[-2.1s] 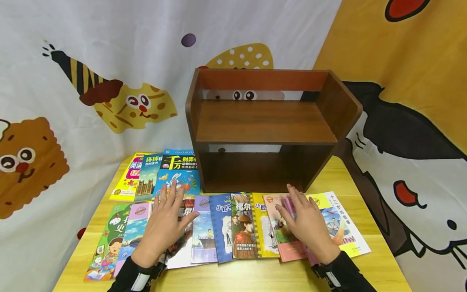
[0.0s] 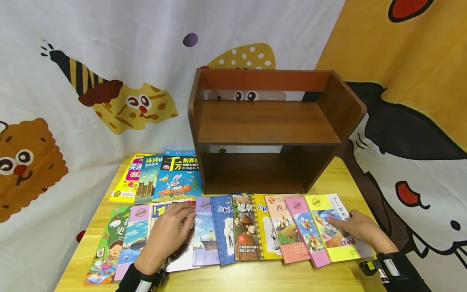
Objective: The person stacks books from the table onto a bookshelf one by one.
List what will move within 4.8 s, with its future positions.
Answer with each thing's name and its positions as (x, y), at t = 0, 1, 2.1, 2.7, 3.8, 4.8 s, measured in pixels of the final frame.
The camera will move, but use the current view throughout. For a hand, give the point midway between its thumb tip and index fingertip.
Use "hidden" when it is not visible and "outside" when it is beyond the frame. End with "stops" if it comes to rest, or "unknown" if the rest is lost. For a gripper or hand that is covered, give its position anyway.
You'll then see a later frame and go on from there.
yellow and white illustrated book: (336, 226) (297, 199) (262, 199) (258, 178) (272, 143) (272, 139)
left hand: (196, 215) (215, 186) (238, 182) (224, 169) (241, 145) (244, 152)
right hand: (347, 221) (314, 184) (289, 186) (300, 184) (311, 148) (308, 151)

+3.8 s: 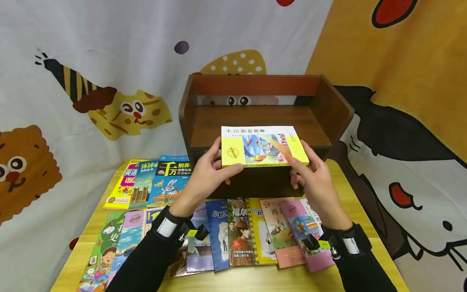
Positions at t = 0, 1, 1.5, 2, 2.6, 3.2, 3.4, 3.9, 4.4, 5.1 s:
yellow and white illustrated book: (263, 146) (264, 142) (264, 134) (262, 127) stops
blue and black book with cartoon rabbit: (173, 179) (173, 179) (173, 179) (173, 179) (173, 179) (173, 179) (173, 179) (173, 180) (174, 177) (155, 160)
left hand: (231, 148) (234, 155) (235, 148) (233, 141) (233, 142) (200, 184) (177, 176) (163, 175) (166, 180) (146, 159)
right hand: (301, 150) (298, 153) (295, 146) (293, 137) (296, 136) (301, 188) (297, 196) (293, 202) (291, 202) (294, 200)

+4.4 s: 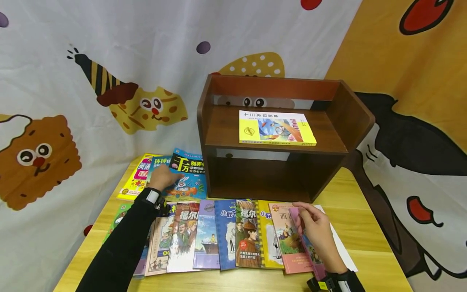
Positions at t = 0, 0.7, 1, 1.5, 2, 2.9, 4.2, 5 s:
blue and black book with cartoon rabbit: (187, 174) (172, 156) (157, 147) (181, 164) (234, 186) (255, 210) (264, 188) (263, 188)
left hand: (178, 176) (161, 154) (144, 148) (168, 166) (220, 183) (226, 182) (233, 184) (240, 194)
right hand: (301, 208) (305, 205) (303, 206) (284, 208) (259, 200) (285, 203) (300, 191) (293, 198)

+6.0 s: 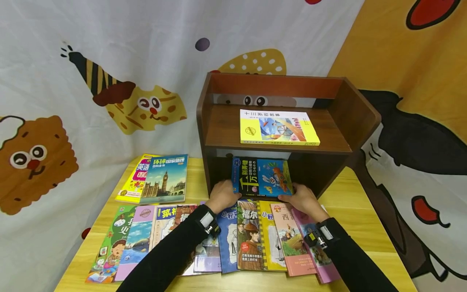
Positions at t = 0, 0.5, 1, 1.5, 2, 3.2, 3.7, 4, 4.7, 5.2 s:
pink and white illustrated book: (311, 236) (311, 236) (311, 236) (326, 243) (325, 244) (321, 242) (303, 234) (283, 237) (257, 216) (275, 204)
left hand: (238, 192) (238, 189) (240, 186) (240, 196) (239, 200) (245, 203) (264, 197) (269, 197) (245, 178) (238, 172)
right hand: (289, 190) (290, 190) (308, 196) (329, 224) (325, 225) (330, 210) (311, 195) (287, 192) (315, 183) (307, 191)

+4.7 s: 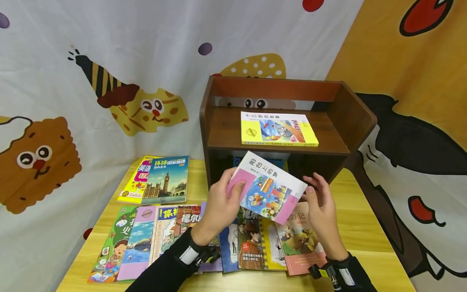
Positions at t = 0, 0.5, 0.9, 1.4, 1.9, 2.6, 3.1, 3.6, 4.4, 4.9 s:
pink and white illustrated book: (266, 187) (269, 179) (278, 166) (283, 148) (285, 145) (279, 131) (279, 126) stops
left hand: (246, 177) (239, 171) (246, 165) (257, 150) (257, 155) (253, 146) (251, 142) (252, 140) (248, 143) (237, 174)
right hand: (314, 183) (307, 190) (320, 172) (324, 149) (323, 155) (313, 145) (311, 138) (313, 137) (318, 142) (315, 176)

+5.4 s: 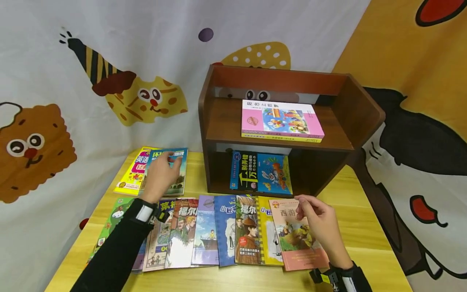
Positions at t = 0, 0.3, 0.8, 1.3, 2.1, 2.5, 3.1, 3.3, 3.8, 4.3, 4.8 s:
teal book with Big Ben cover: (165, 172) (164, 171) (166, 169) (167, 156) (159, 144) (225, 168) (249, 177) (251, 189) (253, 205) (257, 183) (256, 190)
left hand: (178, 157) (156, 169) (158, 173) (157, 151) (153, 142) (214, 163) (218, 159) (215, 155) (235, 178) (224, 165) (228, 179)
right hand: (302, 201) (299, 207) (295, 209) (296, 210) (281, 206) (259, 197) (274, 199) (280, 202) (279, 200) (301, 187) (294, 196)

